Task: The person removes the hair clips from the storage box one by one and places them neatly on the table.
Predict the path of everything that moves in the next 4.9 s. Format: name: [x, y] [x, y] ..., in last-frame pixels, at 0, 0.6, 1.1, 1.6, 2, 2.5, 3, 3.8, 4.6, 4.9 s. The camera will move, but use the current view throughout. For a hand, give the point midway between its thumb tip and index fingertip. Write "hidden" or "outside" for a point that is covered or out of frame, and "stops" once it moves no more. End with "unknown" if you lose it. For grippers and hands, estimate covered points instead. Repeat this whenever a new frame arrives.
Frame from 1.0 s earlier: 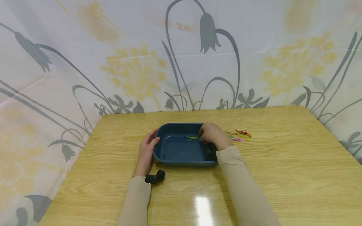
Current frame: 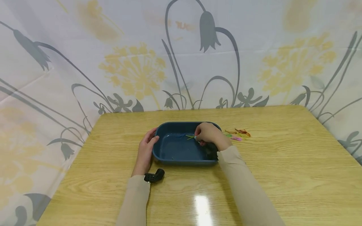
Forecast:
light blue hair clip: [198, 141] [198, 133] [203, 130] [207, 126] [210, 124] [218, 120] [222, 119] [226, 125] [225, 127] [224, 128]
right hand: [197, 137] [197, 129] [204, 125] [209, 122] [213, 123] [222, 121] [226, 119] [230, 124] [228, 126] [227, 127]

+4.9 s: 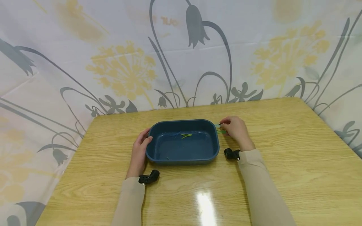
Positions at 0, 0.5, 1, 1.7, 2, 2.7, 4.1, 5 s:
right hand: [222, 124] [222, 126] [222, 127] [223, 127] [223, 128] [222, 127] [218, 116] [213, 112]

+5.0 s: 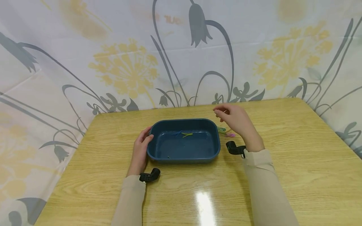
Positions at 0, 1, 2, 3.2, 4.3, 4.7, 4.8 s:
right hand: [215, 112] [202, 119] [192, 115] [189, 131] [193, 139] [195, 137] [195, 136]

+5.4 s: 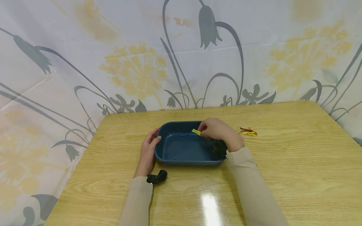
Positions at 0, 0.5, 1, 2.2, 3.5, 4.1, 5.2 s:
yellow hair clip: [197, 132] [195, 125] [194, 126] [207, 124] [222, 117] [230, 116] [236, 120]
right hand: [201, 132] [199, 128] [198, 128] [211, 124] [226, 118] [234, 117] [240, 119]

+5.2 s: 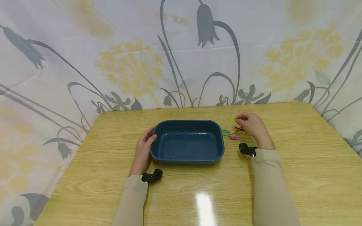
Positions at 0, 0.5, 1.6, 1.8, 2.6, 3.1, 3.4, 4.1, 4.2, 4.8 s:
yellow hair clip: [232, 119] [235, 122] [238, 125] stops
right hand: [236, 119] [239, 121] [241, 125] [241, 125] [243, 124] [244, 121] [243, 117] [238, 113] [237, 112] [229, 113]

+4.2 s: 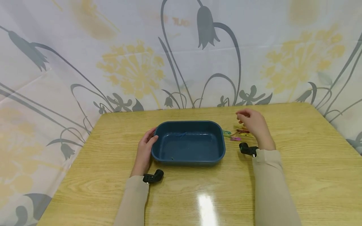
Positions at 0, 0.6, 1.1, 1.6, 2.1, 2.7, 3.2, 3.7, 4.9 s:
right hand: [238, 113] [230, 114] [223, 117] [216, 115] [211, 113] [199, 114] [191, 125] [187, 131] [183, 137]

